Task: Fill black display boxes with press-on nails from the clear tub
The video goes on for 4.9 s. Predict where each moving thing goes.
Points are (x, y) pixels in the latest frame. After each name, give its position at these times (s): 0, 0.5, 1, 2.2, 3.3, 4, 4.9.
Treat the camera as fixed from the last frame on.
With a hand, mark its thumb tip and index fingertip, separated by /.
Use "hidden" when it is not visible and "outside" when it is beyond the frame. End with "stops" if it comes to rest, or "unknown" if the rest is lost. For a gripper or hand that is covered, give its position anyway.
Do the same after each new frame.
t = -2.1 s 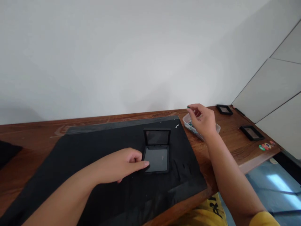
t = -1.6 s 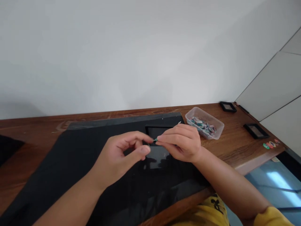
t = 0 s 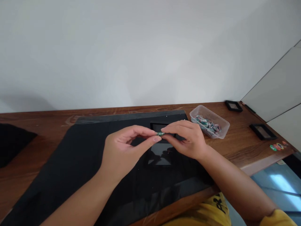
green snap hair clip: (159, 134) (157, 128) hidden (153, 148) (153, 151) (154, 152) (156, 145)
green patterned snap hair clip: (161, 134) (165, 127) (165, 127) (164, 149) (163, 150) (161, 147) (160, 145)
left hand: (159, 134)/(154, 135) (152, 129)/(148, 130) (157, 145)/(158, 143) (151, 149)/(154, 145) (153, 156)/(154, 148) (154, 157)/(153, 152) (155, 147)/(158, 144)
right hand: (162, 134)/(159, 134) (165, 129)/(164, 127) (167, 129)/(166, 128) (167, 151)/(164, 146) (164, 154)/(160, 147) (162, 149)/(158, 144) (160, 148)/(160, 143)

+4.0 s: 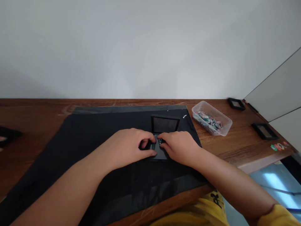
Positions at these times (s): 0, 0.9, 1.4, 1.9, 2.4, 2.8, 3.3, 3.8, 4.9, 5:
green snap hair clip: (154, 146) (155, 140) (156, 140) (156, 140) (156, 141) (156, 143) (156, 144) (156, 145) (156, 141) (156, 141)
silver patterned snap hair clip: hidden hidden hidden hidden hidden hidden (210, 108) (199, 110) hidden hidden
left hand: (154, 151)/(153, 146) (155, 142)/(157, 139) (157, 141)/(156, 139) (155, 143)/(154, 139) (156, 143)/(155, 140) (155, 148)/(155, 140) (155, 148)/(156, 143) (154, 151)/(156, 143) (156, 144)/(155, 141) (156, 145)/(156, 140)
right hand: (162, 144)/(158, 139) (160, 143)/(160, 138) (156, 145)/(159, 140) (211, 99)/(209, 103) (203, 118)/(201, 117) (207, 113)/(205, 113) (211, 107)/(208, 108) (197, 106)/(199, 111) (167, 144)/(167, 144) (167, 147)/(168, 144)

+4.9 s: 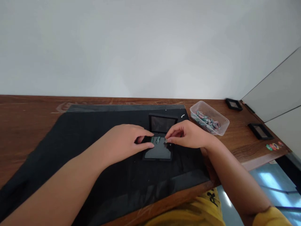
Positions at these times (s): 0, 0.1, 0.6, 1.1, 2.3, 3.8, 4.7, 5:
silver patterned snap hair clip: hidden hidden (167, 138) (166, 136) (165, 136) (162, 137) stops
left hand: (153, 143)/(153, 140) (154, 144)/(154, 140) (153, 145)/(152, 140) (153, 144)/(152, 140) (153, 144)/(153, 140) (159, 137)/(160, 141) (155, 130)/(158, 134) (158, 134)/(159, 136)
right hand: (165, 143)/(165, 143) (165, 147)/(166, 143) (168, 143)/(169, 141) (171, 139)/(168, 137) (169, 140)/(166, 137) (166, 136)/(165, 139) (165, 135)/(164, 136) (163, 137)/(164, 138)

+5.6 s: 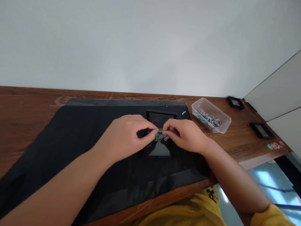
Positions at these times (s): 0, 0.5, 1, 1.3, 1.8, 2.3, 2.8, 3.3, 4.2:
gray snap hair clip: (166, 138) (166, 138) (166, 138) (166, 138) (166, 138) (166, 138) hidden hidden (159, 142)
gray snap hair clip: hidden hidden (163, 127) (164, 125) (167, 126) (162, 134) hidden hidden hidden
silver patterned snap hair clip: (160, 130) (161, 129) (160, 126) (159, 124) stops
left hand: (155, 129)/(156, 133) (156, 129)/(156, 133) (155, 125)/(155, 131) (154, 122)/(155, 127) (150, 120)/(148, 129) (150, 120)/(149, 125) (149, 122)/(151, 126) (151, 122)/(151, 127) (151, 123)/(152, 126)
right hand: (164, 133)/(164, 134) (164, 132)/(165, 134) (164, 130)/(167, 132) (164, 128)/(169, 130) (166, 126)/(169, 124) (165, 130)/(159, 134) (162, 137)/(160, 130) (163, 135)/(155, 132) (160, 143)/(158, 141)

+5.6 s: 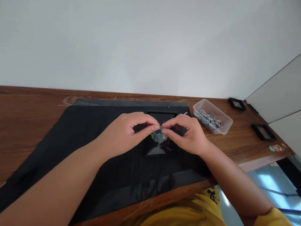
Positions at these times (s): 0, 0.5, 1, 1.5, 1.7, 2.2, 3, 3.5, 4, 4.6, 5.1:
silver patterned snap hair clip: (160, 127) hidden hidden hidden hidden (133, 152) (139, 149) (136, 152) (132, 155) (121, 156) (125, 156)
left hand: (158, 125)/(158, 129) (152, 127)/(151, 132) (155, 137)/(156, 137) (153, 131)/(154, 132) (155, 135)/(157, 129) (152, 135)/(151, 133) (133, 151)/(129, 155) (136, 152)/(133, 154) (126, 159)/(127, 158) (114, 162)/(115, 157) (120, 156)/(121, 156)
right hand: (160, 130)/(160, 130) (169, 127)/(165, 133) (156, 135)/(152, 141) (150, 139)/(151, 142) (152, 137)/(153, 140) (158, 129)/(158, 133) (162, 127)/(160, 131) (160, 130)/(158, 135) (159, 131)/(158, 136) (159, 133)/(157, 137) (159, 136)/(156, 138)

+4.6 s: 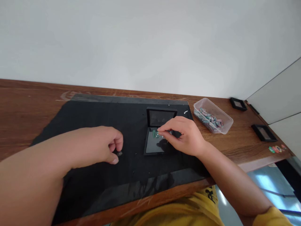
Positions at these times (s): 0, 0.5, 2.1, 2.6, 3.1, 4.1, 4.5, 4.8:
silver patterned snap hair clip: (119, 154) (124, 153) (121, 151) (124, 146) (127, 141) (158, 130) (159, 128) (167, 125)
left hand: (113, 159)/(114, 154) (119, 154)/(119, 154) (120, 152)/(120, 151) unknown
right hand: (159, 131)/(156, 135) (158, 134)/(156, 137) (154, 142)/(154, 141) (157, 137)/(157, 138) (160, 133)/(159, 133) (152, 138)/(153, 126) (154, 135)/(152, 126) (164, 131)/(162, 121)

